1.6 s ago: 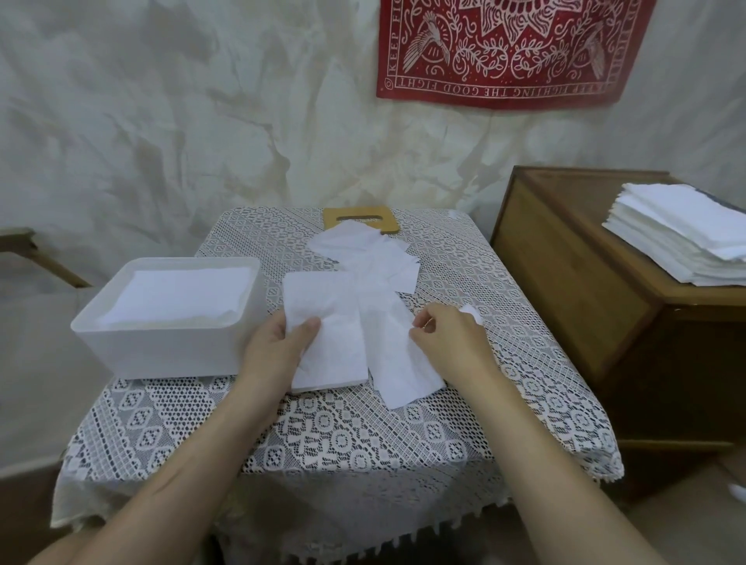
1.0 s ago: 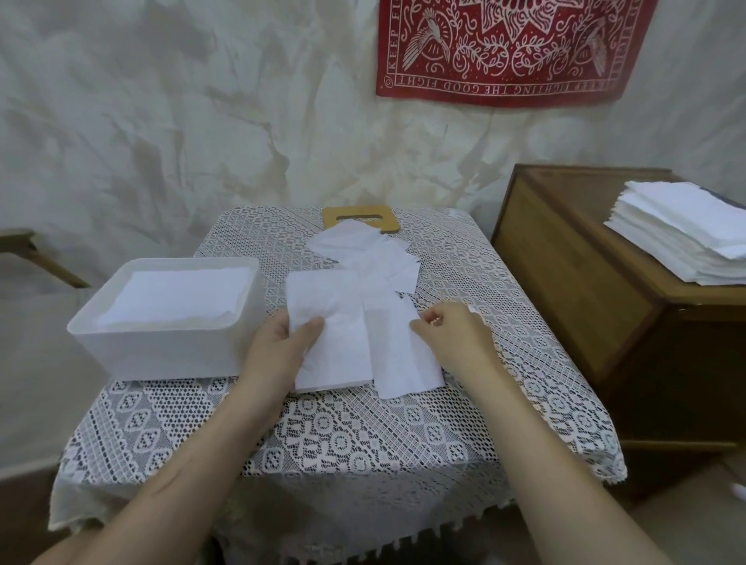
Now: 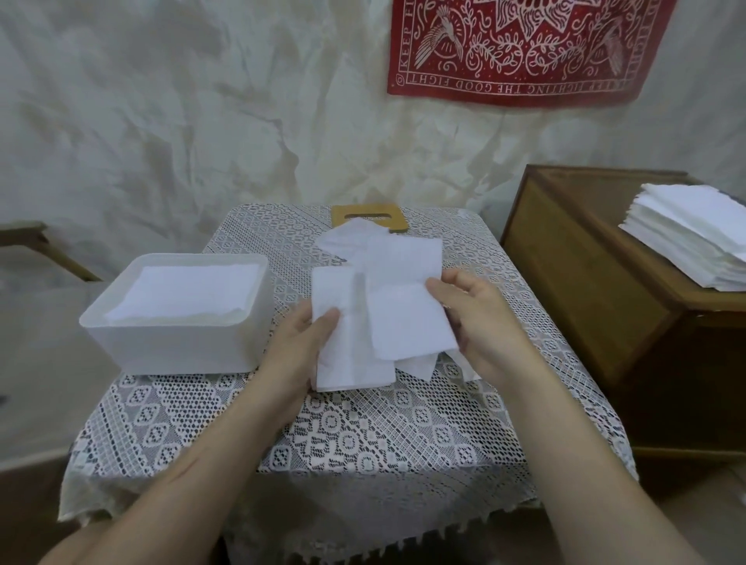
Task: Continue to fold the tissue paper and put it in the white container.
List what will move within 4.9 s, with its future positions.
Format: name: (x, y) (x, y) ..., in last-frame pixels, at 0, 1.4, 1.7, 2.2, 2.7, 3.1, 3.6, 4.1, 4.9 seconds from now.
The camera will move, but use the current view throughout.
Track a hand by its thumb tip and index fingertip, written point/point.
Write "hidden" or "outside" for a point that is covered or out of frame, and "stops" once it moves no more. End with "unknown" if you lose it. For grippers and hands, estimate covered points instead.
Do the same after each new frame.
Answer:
folded white tissue: (407, 297) (357, 332) hidden hidden hidden hidden hidden hidden hidden
folded white tissue: (417, 366) (417, 366) (417, 366) (405, 334) (406, 340) (405, 318) (408, 333) (398, 293) (356, 322)
left hand: (334, 311)/(343, 299) (350, 319)/(351, 306) (326, 316)/(333, 307) (324, 321)/(331, 311) (324, 322)/(332, 309) (326, 314)/(334, 306) (327, 315)/(336, 301) (328, 310)/(340, 302) (326, 297)/(345, 299)
right hand: (426, 284)/(422, 282) (376, 316)/(376, 325) (413, 309)/(408, 315) (417, 322)/(421, 316) (413, 326)/(419, 329) (422, 298)/(419, 303) (412, 310)/(420, 319) (417, 289)/(413, 286) (381, 303)/(375, 306)

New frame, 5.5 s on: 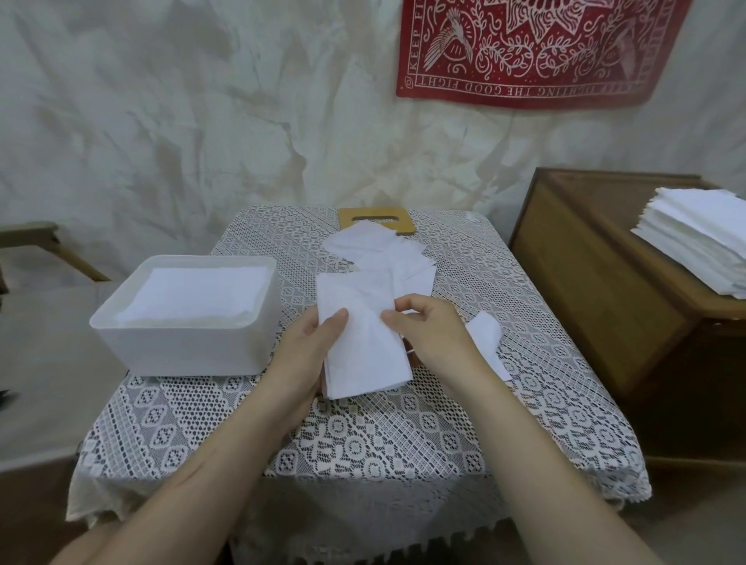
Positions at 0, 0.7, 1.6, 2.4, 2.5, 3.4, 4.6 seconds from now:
stack of folded white tissues: (362, 334) (362, 334) (369, 344) (376, 340) (375, 342) (366, 286) (207, 291)
left hand: (344, 311)/(352, 304) (343, 311)/(351, 303) (357, 319)/(367, 310) (348, 323)/(345, 306) (351, 326)/(345, 307) (322, 274)/(318, 265) (146, 295)/(152, 284)
right hand: (385, 311)/(381, 317) (383, 323)/(389, 329) (379, 309)/(377, 318) (413, 341)/(406, 329) (408, 350)/(401, 336) (422, 287)/(431, 253) (244, 290)/(237, 284)

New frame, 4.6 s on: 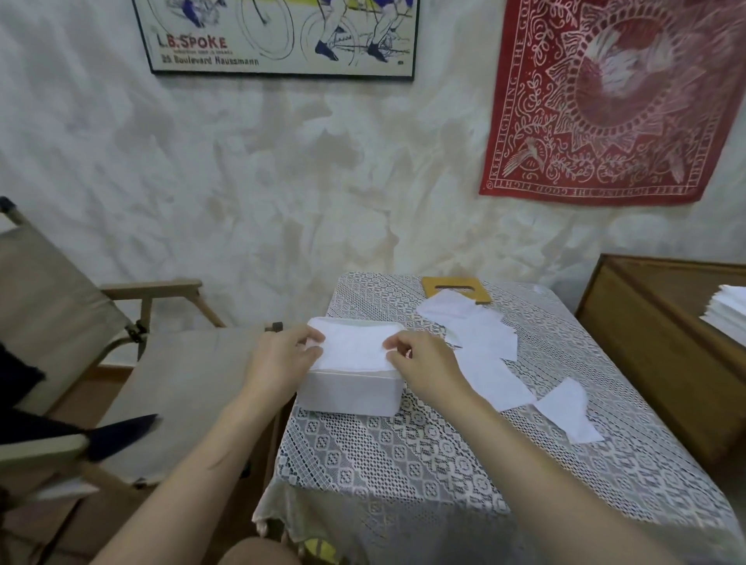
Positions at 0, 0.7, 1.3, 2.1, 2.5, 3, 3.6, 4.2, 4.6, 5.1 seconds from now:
stack of folded white tissues: (353, 347) (384, 347) (349, 350) stops
loose pile of white tissues: (471, 323) (471, 323) (471, 323) (474, 313) (472, 319) (514, 377) (507, 361) stops
left hand: (317, 348)/(324, 340) (380, 341)/(382, 331) (470, 379)/(468, 365) (456, 366)/(455, 355) (455, 367)/(453, 351) (463, 383)/(460, 372) (472, 380)/(463, 364) (466, 391)/(465, 375) (463, 371)/(460, 367) (466, 376)/(456, 362)
right hand: (393, 350)/(384, 344) (429, 358)/(428, 361) (499, 379)/(499, 381) (464, 333)/(468, 334) (475, 330)/(473, 334) (494, 393)/(484, 395) (501, 371)/(514, 370) (499, 378)/(503, 379) (501, 369)/(500, 372) (496, 374)/(500, 382)

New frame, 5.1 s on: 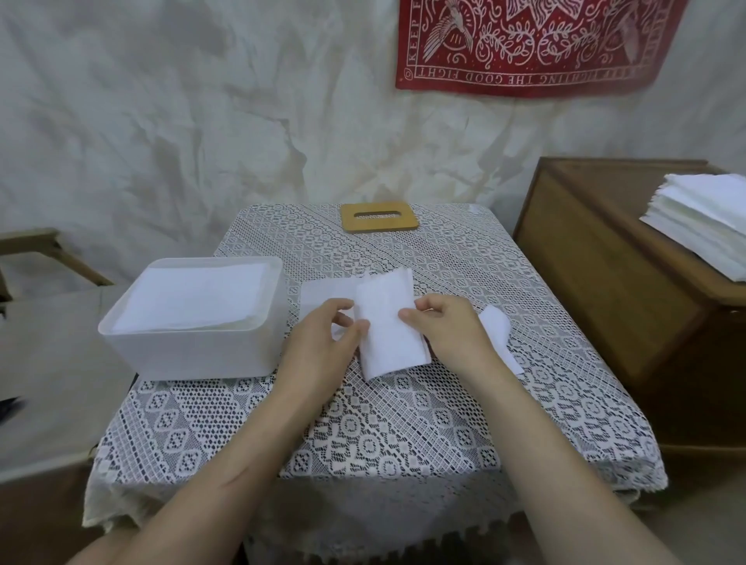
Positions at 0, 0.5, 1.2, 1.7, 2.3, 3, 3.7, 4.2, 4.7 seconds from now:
folded white tissue: (390, 324) (385, 325) (379, 325) (362, 325) (365, 323) (365, 326) (361, 331) (353, 333) (362, 341)
folded white tissue: hidden hidden hidden (416, 324) (425, 304) (424, 327) (418, 340) (424, 337) (426, 350)
left hand: (361, 315)/(353, 299) (362, 315)/(356, 311) (363, 310)/(361, 320) (346, 309)/(353, 313) (349, 309)/(357, 309) (349, 310)/(356, 307) (344, 316)/(354, 311) (335, 317)/(345, 303) (348, 331)/(356, 317)
right hand: (399, 309)/(405, 319) (405, 312)/(402, 325) (407, 315)/(404, 321) (416, 325)/(428, 298) (446, 288)/(442, 296) (437, 309)/(437, 314) (434, 331)/(438, 328) (450, 321)/(453, 332) (426, 325)/(439, 336)

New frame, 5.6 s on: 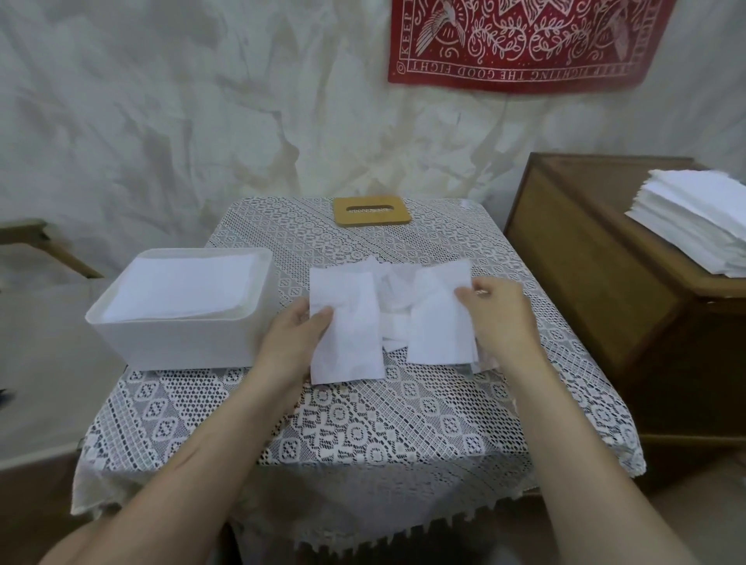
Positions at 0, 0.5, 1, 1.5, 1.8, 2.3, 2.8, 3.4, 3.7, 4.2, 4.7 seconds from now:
folded white tissue: (442, 313) (378, 320) (361, 325) (360, 328) (354, 328) hidden hidden hidden hidden hidden hidden
folded white tissue: hidden hidden hidden hidden hidden (392, 295) (392, 295) (387, 288) (387, 293) (413, 320) (400, 306)
left hand: (330, 308)/(340, 298) (334, 308)/(351, 301) (328, 303)/(345, 301) (337, 308)/(351, 301) (334, 306)/(346, 299) (327, 304)/(332, 306) stops
right hand: (461, 289)/(459, 302) (396, 293)/(386, 299) (376, 296)/(370, 302) (374, 297)/(374, 302) (370, 305)/(377, 314) (391, 304)/(390, 315) (388, 302)/(392, 309) (382, 302)/(388, 311) (395, 295)/(391, 303) (439, 323)/(439, 330) (419, 292)/(420, 296)

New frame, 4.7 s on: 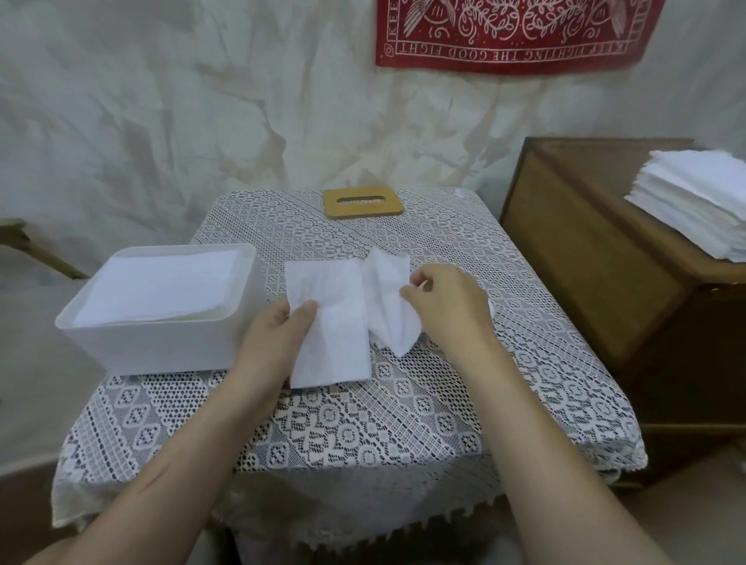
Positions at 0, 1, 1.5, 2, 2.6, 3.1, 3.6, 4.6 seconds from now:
folded white tissue: (329, 323) (328, 324) (331, 324) (335, 327) (341, 326) (334, 328) (354, 327) (329, 321)
folded white tissue: (392, 301) (387, 305) (389, 290) (404, 325) (418, 310) (375, 314) (354, 323) (328, 321)
left hand: (311, 299)/(322, 305) (312, 302)/(323, 304) (313, 301)/(325, 302) (321, 307)/(329, 306) (323, 305)/(334, 313) (325, 298)/(345, 301) (327, 293)/(345, 301) (318, 305)/(318, 296)
right hand: (411, 285)/(413, 290) (385, 301)/(388, 301) (409, 275)/(406, 277) (406, 302)/(415, 311) (435, 294)/(430, 304) (394, 287)/(387, 292) (380, 296)/(374, 298) (395, 325)/(393, 313)

